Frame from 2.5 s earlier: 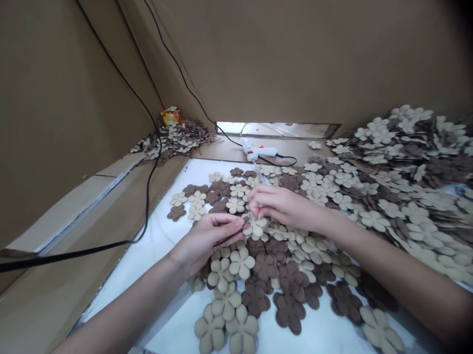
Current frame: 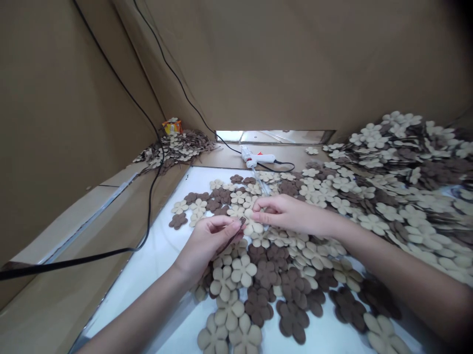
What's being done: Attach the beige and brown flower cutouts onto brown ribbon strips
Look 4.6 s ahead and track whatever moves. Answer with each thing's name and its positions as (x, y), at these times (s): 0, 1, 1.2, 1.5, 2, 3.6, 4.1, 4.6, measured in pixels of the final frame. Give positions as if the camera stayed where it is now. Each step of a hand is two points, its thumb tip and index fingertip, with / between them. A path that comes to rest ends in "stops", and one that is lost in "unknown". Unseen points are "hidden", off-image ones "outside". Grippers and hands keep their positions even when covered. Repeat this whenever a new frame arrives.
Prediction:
brown ribbon strip: (240, 229) (236, 233) (242, 231) (241, 235) (240, 238) (230, 221) (223, 215) (216, 219)
beige flower cutout: (252, 222) (255, 219) (258, 221) (257, 221) (257, 229) (236, 207) (231, 205) (228, 205)
left hand: (243, 224)/(245, 228) (238, 219)/(250, 221) (242, 223)/(253, 226) (242, 222)/(254, 225) (241, 222)/(253, 223) (235, 213)/(237, 219) (227, 209)/(231, 214) (221, 205)/(228, 210)
right hand: (253, 219)/(259, 224) (247, 214)/(252, 216) (252, 212)/(255, 213) (251, 217)/(254, 219) (250, 222)/(252, 223) (266, 160)/(264, 148) (261, 155)/(256, 150) unknown

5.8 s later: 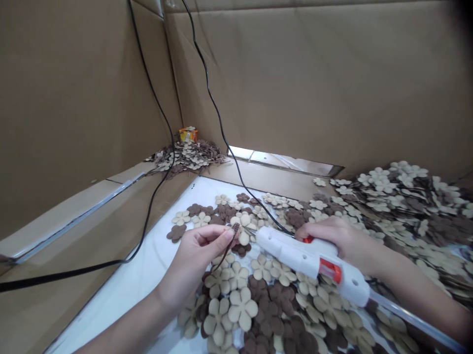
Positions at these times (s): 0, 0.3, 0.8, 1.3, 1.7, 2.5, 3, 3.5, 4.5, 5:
white hot glue gun: (314, 261) (315, 261) (317, 264) (319, 264) (319, 265) (323, 268) (325, 270) (326, 270) (325, 266) (334, 270)
brown ribbon strip: (228, 247) (229, 247) (229, 247) (229, 248) (229, 248) (230, 247) (231, 248) (231, 248) (233, 250) (236, 255)
beige flower cutout: (243, 228) (243, 229) (244, 230) (244, 232) (244, 232) (245, 232) (245, 234) (245, 234) (246, 236) (250, 240)
left hand: (234, 233)/(238, 243) (234, 232)/(238, 241) (235, 233)/(240, 242) (235, 234)/(240, 244) (235, 234)/(240, 244) (234, 234)/(240, 244) (235, 234)/(241, 247) (234, 235)/(240, 249) (237, 237)/(242, 250) (240, 243)/(243, 259)
right hand: (306, 256)/(302, 250) (305, 256)/(303, 252) (308, 254)/(305, 252) (309, 254)/(307, 254) (310, 253)/(308, 254) (314, 252)/(311, 254) (315, 252)/(313, 254) (318, 254)/(314, 255) (317, 257)/(316, 257) unknown

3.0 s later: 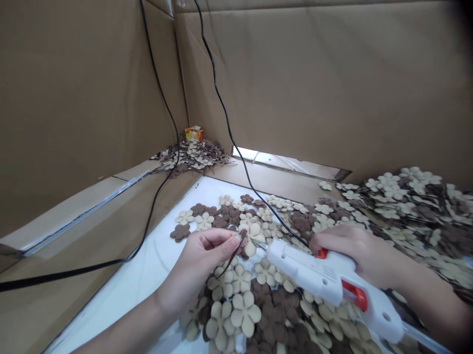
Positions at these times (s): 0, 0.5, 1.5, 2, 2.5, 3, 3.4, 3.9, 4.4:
white hot glue gun: (333, 279) (334, 279) (333, 275) (341, 279) (350, 283) (271, 183) (265, 179) (272, 180) (272, 180)
brown ribbon strip: (236, 252) (236, 252) (238, 254) (241, 259) (237, 255) (222, 236) (226, 240) (233, 257) (240, 260)
beige flower cutout: (251, 238) (250, 238) (251, 240) (255, 244) (252, 242) (237, 223) (240, 228) (252, 240) (254, 243)
left hand: (240, 237)/(246, 251) (239, 238)/(245, 253) (242, 241)/(247, 254) (245, 247)/(247, 263) (241, 243)/(240, 262) (227, 224)/(231, 235) (230, 227)/(235, 235) (241, 241)/(241, 257) (250, 249)/(249, 258)

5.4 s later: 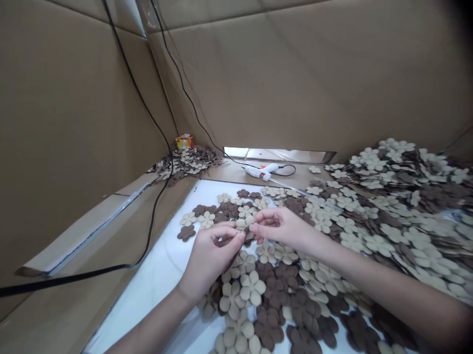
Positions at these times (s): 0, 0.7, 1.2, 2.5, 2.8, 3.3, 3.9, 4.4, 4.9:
brown ribbon strip: (245, 234) (244, 236) (244, 235) (247, 245) (246, 248) (244, 248) (243, 250) (249, 255) (254, 259)
left hand: (244, 235)/(245, 246) (245, 236)/(249, 245) (247, 238)/(246, 244) (246, 230)/(247, 234) (246, 231)/(248, 235) (246, 231)/(246, 233) (246, 232)/(247, 233) (245, 232)/(246, 237) (246, 233)/(251, 240)
right hand: (249, 234)/(250, 230) (249, 234)/(256, 234) (249, 231)/(258, 231) (253, 228)/(256, 233) (252, 231)/(254, 234) (252, 231)/(255, 235) (253, 233)/(254, 238) (251, 232)/(257, 237) (253, 239)/(259, 243)

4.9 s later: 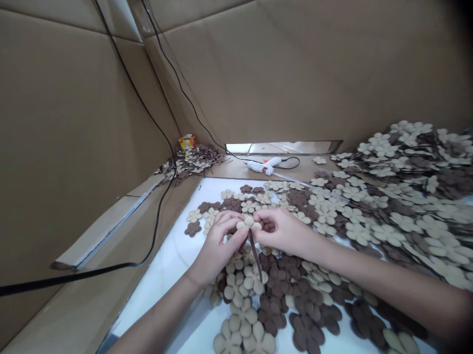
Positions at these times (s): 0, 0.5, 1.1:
brown ribbon strip: (255, 252) (250, 248) (251, 243)
right hand: (254, 233)/(260, 236) (251, 214)/(255, 230) (248, 235)/(254, 232)

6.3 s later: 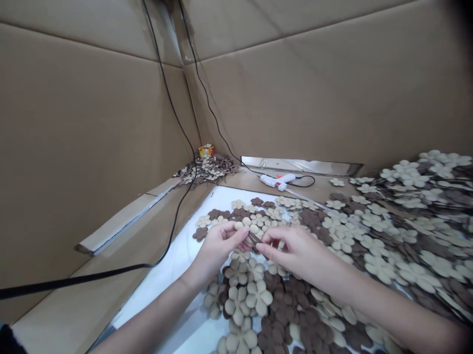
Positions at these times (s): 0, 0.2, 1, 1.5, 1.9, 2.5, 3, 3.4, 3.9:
right hand: (261, 244)/(266, 255) (262, 241)/(267, 257) (266, 236)/(268, 251) (266, 234)/(272, 249) (260, 240)/(261, 249) (261, 247)/(268, 258) (261, 245)/(262, 252) (261, 238)/(263, 251) (262, 236)/(265, 249)

